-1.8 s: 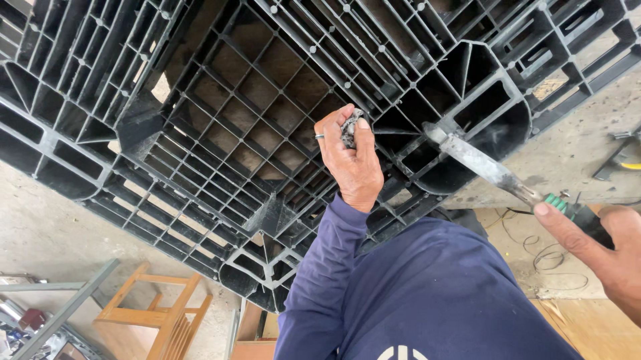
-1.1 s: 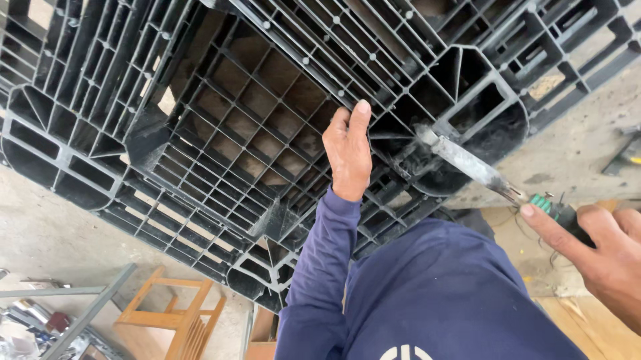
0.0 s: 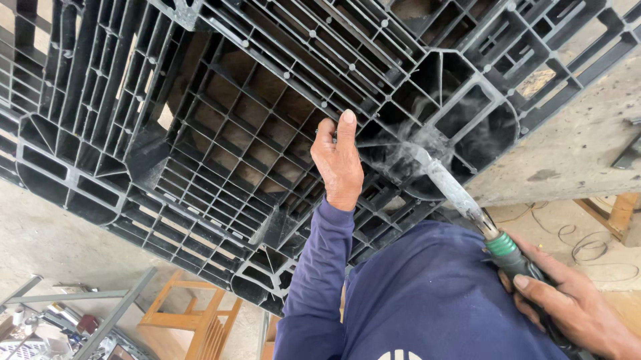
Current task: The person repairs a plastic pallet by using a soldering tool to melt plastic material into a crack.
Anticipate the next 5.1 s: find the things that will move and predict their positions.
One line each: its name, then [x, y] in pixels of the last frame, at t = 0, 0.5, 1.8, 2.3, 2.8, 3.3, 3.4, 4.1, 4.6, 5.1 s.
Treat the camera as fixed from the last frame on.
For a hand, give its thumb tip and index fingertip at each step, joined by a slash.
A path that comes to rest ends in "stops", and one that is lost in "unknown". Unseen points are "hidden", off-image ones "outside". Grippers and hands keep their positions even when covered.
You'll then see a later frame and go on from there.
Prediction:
soldering iron with green and black handle: [491, 232] [491, 228] [490, 234] [512, 218] [543, 191] [586, 164] [575, 167] [518, 189] [485, 162] [419, 218]
small crumpled grey rag: [335, 136] [334, 137] [331, 138] [330, 139] [319, 139] [350, 159] [387, 154] [385, 227] [358, 257] [368, 268]
black plastic pallet: [280, 110] [280, 110] [280, 110] [280, 110] [280, 110] [280, 110] [280, 110] [280, 110] [280, 110] [315, 179]
left hand: [346, 114]/[342, 143] [345, 115]/[345, 143] [344, 116]/[343, 142] [342, 118]/[344, 139] [334, 127]/[323, 117] [361, 168]/[343, 137] [389, 172]/[381, 136] [387, 226]/[385, 216] [338, 253]/[344, 244] [355, 253]/[356, 250]
right hand: [521, 283]/[511, 243] [512, 283]/[509, 238] [518, 282]/[507, 249] [547, 282]/[545, 230] [577, 229]/[565, 237] [599, 235]/[596, 183] [599, 238]/[608, 177] [547, 251]/[526, 210] [518, 201]/[521, 200] [439, 262]/[436, 245]

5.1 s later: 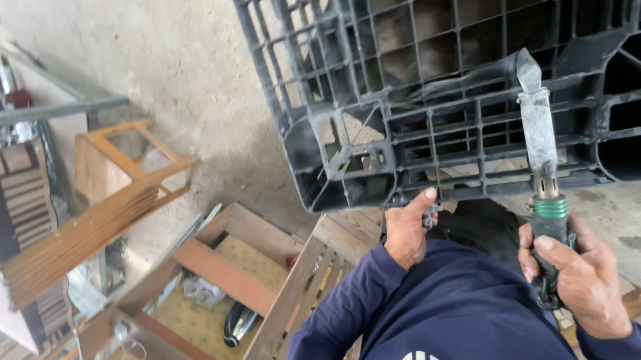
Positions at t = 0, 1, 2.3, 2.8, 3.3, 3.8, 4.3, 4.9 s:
soldering iron with green and black handle: [547, 186] [601, 188] [474, 331] [500, 331] [503, 332] [506, 338] [501, 334] [491, 339]
small crumpled grey rag: [431, 214] [537, 207] outside outside outside outside stops
black plastic pallet: [441, 95] [470, 97] outside outside stops
left hand: [431, 190]/[428, 191] [533, 179]/[534, 191] [636, 239]/outside outside [638, 228]/outside outside outside outside
right hand: [541, 238]/[535, 225] [581, 248]/[576, 215] outside/[481, 355] outside/[515, 350] outside/[523, 350] outside outside/[524, 355] outside/[514, 358]

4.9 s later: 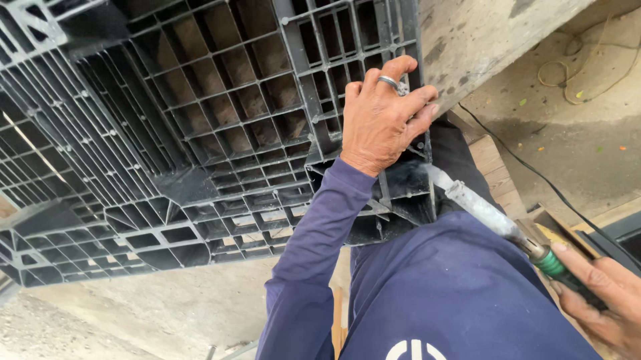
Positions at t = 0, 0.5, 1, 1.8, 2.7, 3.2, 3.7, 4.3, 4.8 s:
soldering iron with green and black handle: [531, 248] [525, 237] [508, 240] [491, 247] [491, 247] [525, 261] [510, 222] [513, 208] [513, 209]
small crumpled grey rag: [403, 88] [399, 89] [398, 86] [390, 82] [389, 83] [391, 84] [394, 81] stops
left hand: [432, 109]/[431, 94] [433, 112]/[430, 95] [434, 113]/[430, 89] [429, 102]/[420, 86] [428, 102]/[419, 87] [429, 103]/[422, 86] [434, 99]/[428, 89] stops
right hand: [555, 279]/[560, 248] [546, 275]/[555, 233] [523, 297]/[532, 242] [507, 300]/[516, 246] [502, 299]/[517, 251] [530, 323]/[529, 269] [530, 253]/[529, 216] [534, 237]/[535, 199] [539, 242]/[535, 199]

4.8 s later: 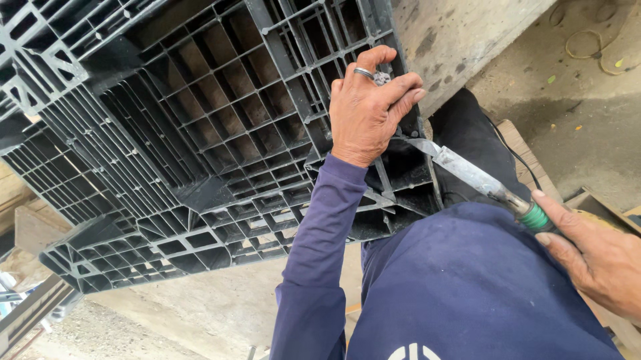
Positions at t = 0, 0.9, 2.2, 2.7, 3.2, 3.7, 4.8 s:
soldering iron with green and black handle: [516, 203] [500, 216] [515, 210] [515, 215] [509, 222] [533, 210] [547, 230]
left hand: [423, 94]/[415, 83] [426, 93]/[421, 80] [427, 94]/[421, 82] [426, 96]/[421, 83] [424, 95]/[423, 76] [405, 82]/[402, 45] [416, 93]/[414, 59]
right hand: [544, 237]/[538, 192] [522, 254]/[524, 215] [534, 249]/[535, 201] [533, 252]/[540, 209] [543, 253]/[531, 226] [584, 254]/[562, 235] [584, 276]/[578, 237]

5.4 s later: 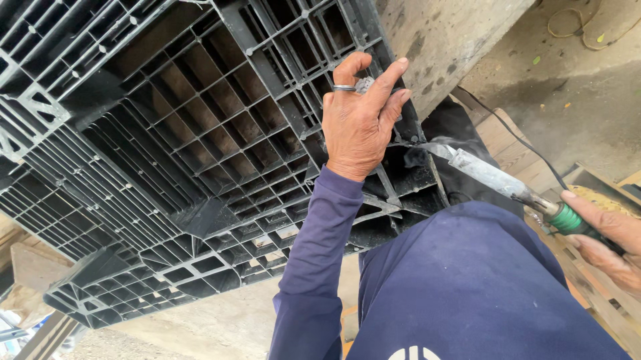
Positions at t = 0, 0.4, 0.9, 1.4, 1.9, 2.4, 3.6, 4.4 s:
soldering iron with green and black handle: [543, 206] [539, 208] [526, 217] [546, 197] [558, 211] [555, 213] [524, 234] [521, 232]
small crumpled grey rag: [365, 85] [363, 85] [359, 86] [360, 88] [364, 94] [360, 159] [364, 180] [368, 177]
left hand: [408, 96]/[401, 64] [406, 97]/[399, 64] [403, 97]/[395, 63] [399, 99]/[390, 67] [401, 106]/[395, 76] [386, 156]/[381, 141] [389, 167]/[386, 159] [392, 166]/[389, 155]
right hand: [579, 220]/[547, 241] [573, 247]/[557, 204] [566, 255]/[555, 224] [594, 249]/[575, 226] [593, 253]/[585, 230] [608, 227]/[553, 238] [568, 240]/[525, 262] [564, 242]/[523, 261]

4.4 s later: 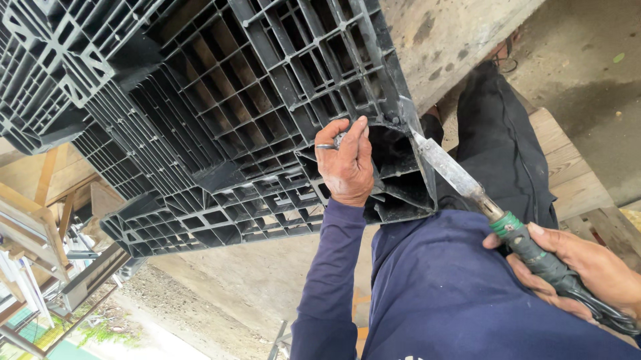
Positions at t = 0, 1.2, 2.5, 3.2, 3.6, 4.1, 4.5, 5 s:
soldering iron with green and black handle: [496, 214] [522, 192] [529, 208] [551, 225] [534, 226] [559, 160] [633, 111] [541, 192]
small crumpled grey rag: [343, 138] [347, 163] [349, 166] [348, 165] [350, 164] [350, 152] [347, 142] [349, 142]
left hand: [367, 130]/[363, 118] [362, 160]/[334, 146] [362, 163]/[336, 150] [361, 161]/[337, 151] [361, 161]/[337, 150] [360, 147]/[334, 140] [360, 134]/[332, 130] [360, 137]/[338, 126]
right hand: [535, 225]/[494, 242] [549, 222]/[540, 194] [563, 247]/[557, 200] [598, 292]/[585, 241] [615, 261]/[535, 260] outside/[581, 201] outside [581, 250]/[572, 182]

